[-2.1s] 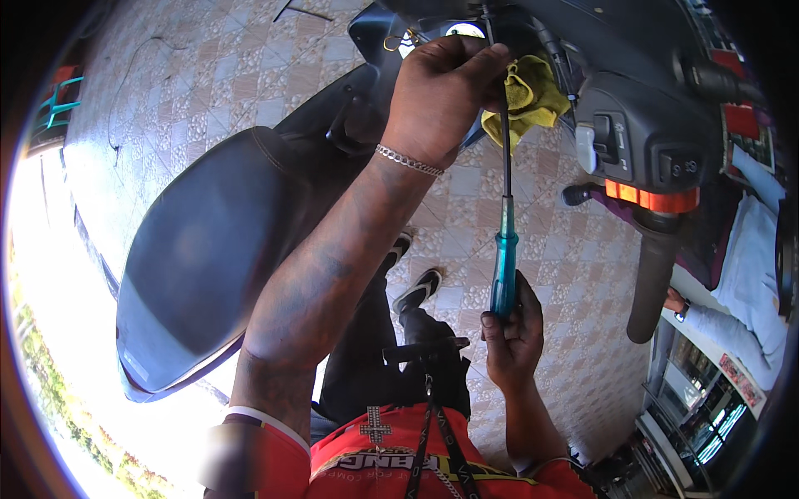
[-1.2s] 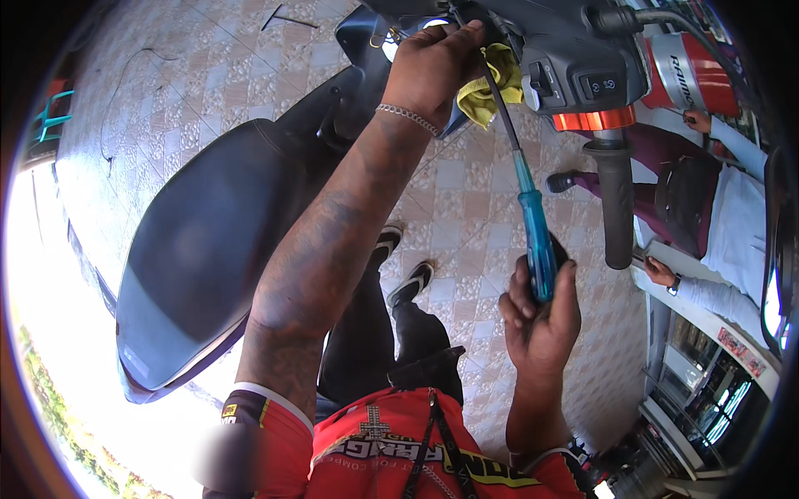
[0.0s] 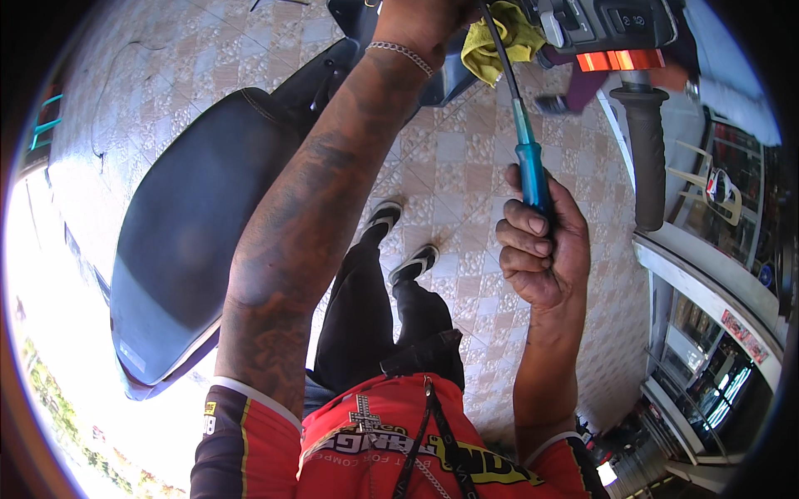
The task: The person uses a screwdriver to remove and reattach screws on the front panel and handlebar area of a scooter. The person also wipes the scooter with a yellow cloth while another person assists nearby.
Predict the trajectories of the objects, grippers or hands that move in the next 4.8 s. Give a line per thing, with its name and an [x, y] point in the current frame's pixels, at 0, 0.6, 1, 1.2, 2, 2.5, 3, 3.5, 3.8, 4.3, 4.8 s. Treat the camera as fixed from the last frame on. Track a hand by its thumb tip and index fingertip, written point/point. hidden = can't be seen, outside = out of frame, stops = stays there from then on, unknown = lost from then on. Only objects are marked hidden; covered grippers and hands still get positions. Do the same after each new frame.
long screwdriver with teal handle: [522, 119] [488, 122] [472, 127] [491, 126] [489, 127] [515, 127] [535, 131] [538, 120] [534, 117] [526, 123] [536, 130]
right hand: [549, 173]/[509, 172] [514, 169]/[466, 159] [499, 160]/[459, 158] [517, 153]/[474, 160] [503, 173]/[488, 152] [544, 157]/[489, 144] [585, 162]/[510, 129] [542, 195]/[574, 152] [580, 173]/[545, 151] [564, 167]/[526, 166] [560, 180]/[547, 166]

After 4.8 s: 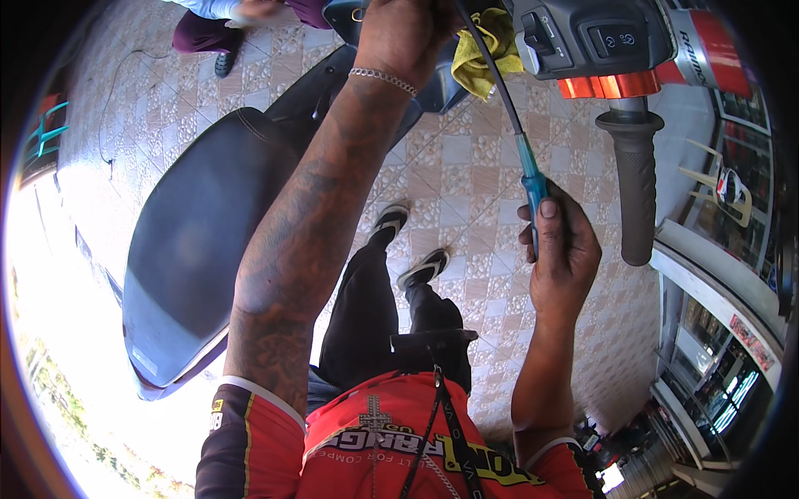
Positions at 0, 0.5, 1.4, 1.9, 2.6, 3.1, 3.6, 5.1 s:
long screwdriver with teal handle: [524, 150] [507, 159] [490, 136] [497, 155] [483, 178] [480, 171] hidden hidden
left hand: outside [444, 33]/[462, 41] [443, 70]/[451, 75] [470, 118]/[472, 113] [458, 138]/[452, 126] [439, 139]/[426, 120] [421, 126]/[405, 106] [416, 113]/[398, 98]
right hand: [547, 204]/[537, 186] [525, 224]/[525, 200] [507, 184]/[503, 163] [509, 194]/[507, 177] [478, 206]/[481, 203] [503, 186]/[510, 187] [479, 43]/[491, 10] outside

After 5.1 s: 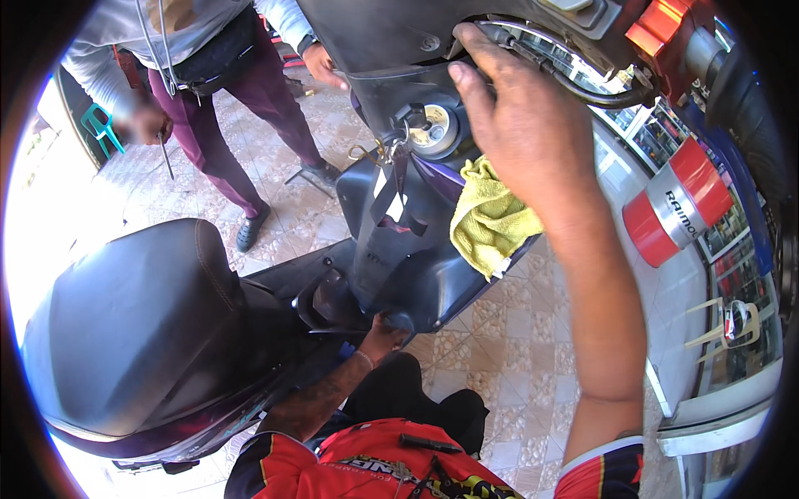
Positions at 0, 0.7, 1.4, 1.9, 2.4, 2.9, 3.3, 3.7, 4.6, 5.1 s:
long screwdriver with teal handle: hidden hidden hidden hidden hidden hidden hidden [447, 455] [494, 360] [498, 367]
left hand: [407, 333]/[392, 313] [411, 335]/[395, 317] [411, 336]/[395, 316] [405, 335]/[388, 316] [403, 336]/[388, 318] [393, 335]/[391, 324] [388, 342]/[391, 332] [408, 351]/[407, 336] [479, 295]/[495, 287] [476, 291]/[494, 284]
right hand: [449, 75]/[464, 35] [431, 67]/[470, 44] [466, 76]/[475, 38] [461, 64]/[470, 40] [450, 58]/[469, 37] [538, 274]/[547, 270] [471, 447]/[488, 444] [451, 448]/[459, 444] [536, 412]/[537, 392] [534, 417]/[534, 398]

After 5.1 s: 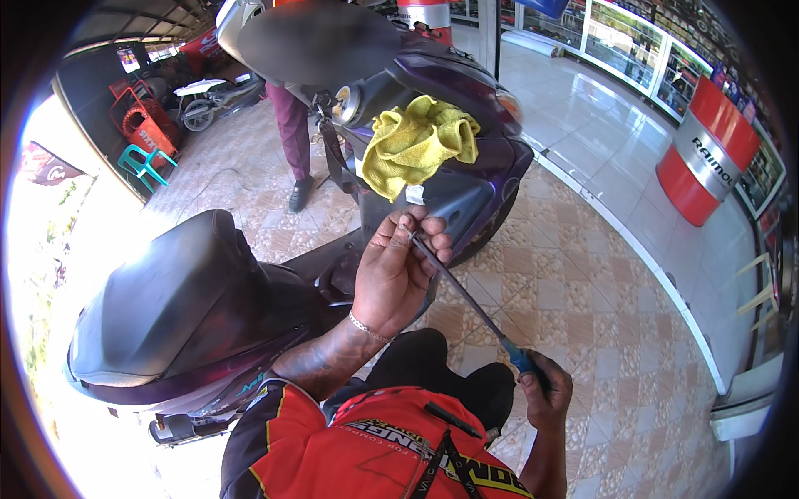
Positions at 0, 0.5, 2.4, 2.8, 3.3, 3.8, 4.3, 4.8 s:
long screwdriver with teal handle: [487, 321] [526, 312] [488, 351] [490, 301] [506, 232] [483, 191] [429, 114] [435, 55]
small metal screw: [408, 232] [481, 202] [415, 269] [392, 188] [360, 86] [329, 67] [293, 52] [287, 55]
left hand: [397, 221]/[416, 214] [413, 238]/[424, 229] [407, 307]/[390, 282] [353, 219]/[299, 197] [337, 58]/[233, 28] [333, 50]/[241, 25] [331, 51]/[245, 26] [335, 51]/[250, 24]
right hand: [523, 374]/[526, 354] [544, 380]/[542, 357] [517, 400]/[521, 381] [528, 364]/[533, 341] [552, 320]/[560, 290] [539, 277]/[548, 247] [485, 175]/[503, 145] [519, 85]/[535, 69]

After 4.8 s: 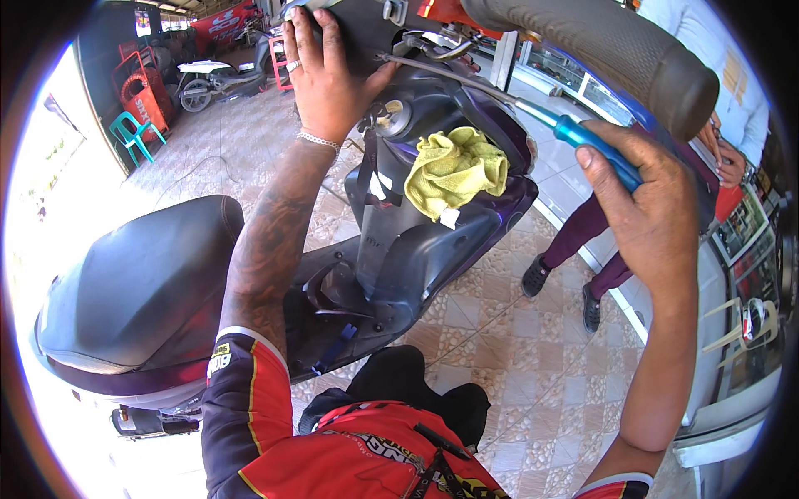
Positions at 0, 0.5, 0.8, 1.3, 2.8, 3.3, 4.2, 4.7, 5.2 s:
long screwdriver with teal handle: [518, 104] [505, 66] [491, 69] [383, 69] [339, 63] [438, 79] [513, 393] [499, 404] [503, 405]
right hand: [584, 150]/[592, 137] [596, 116]/[621, 96] [597, 130]/[609, 94] [576, 175]/[573, 119] [581, 163]/[597, 135] [571, 178]/[588, 162] [507, 415]/[512, 412] [487, 427]/[497, 429] [546, 251]/[557, 240]

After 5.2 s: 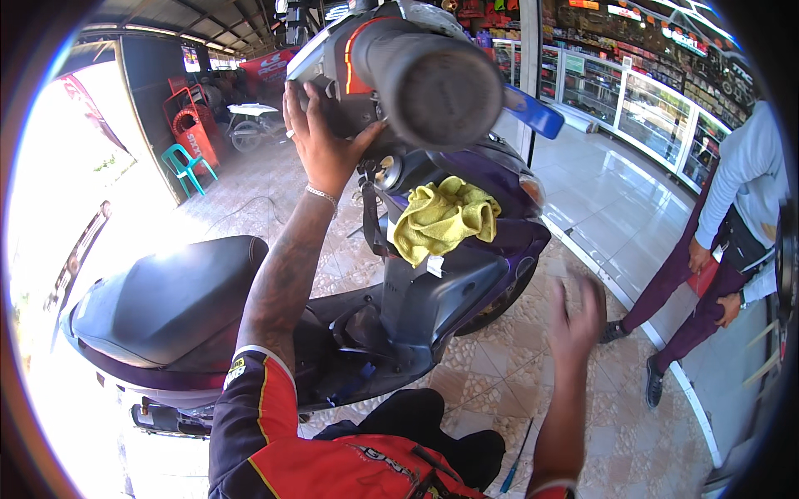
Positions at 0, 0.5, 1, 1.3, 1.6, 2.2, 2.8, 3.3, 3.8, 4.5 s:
long screwdriver with teal handle: [517, 459] [517, 459] [517, 459] [517, 459] [517, 459] [517, 459] [517, 459] [517, 459] [517, 459] [547, 436]
left hand: [378, 128]/[313, 87] [384, 123]/[315, 83] [385, 125]/[315, 84] [384, 124]/[318, 83] [387, 123]/[323, 82] [387, 119]/[319, 70] [386, 117]/[321, 66] [384, 117]/[322, 67] [378, 116]/[317, 68] [374, 117]/[314, 70]
right hand: [554, 296]/[566, 285] [386, 113]/[400, 91] [397, 114]/[402, 104] [391, 103]/[404, 103] [395, 101]/[410, 107] [394, 105]/[407, 104] [394, 103]/[405, 106] [541, 227]/[543, 210] [503, 476]/[520, 475] [526, 458]/[536, 453]

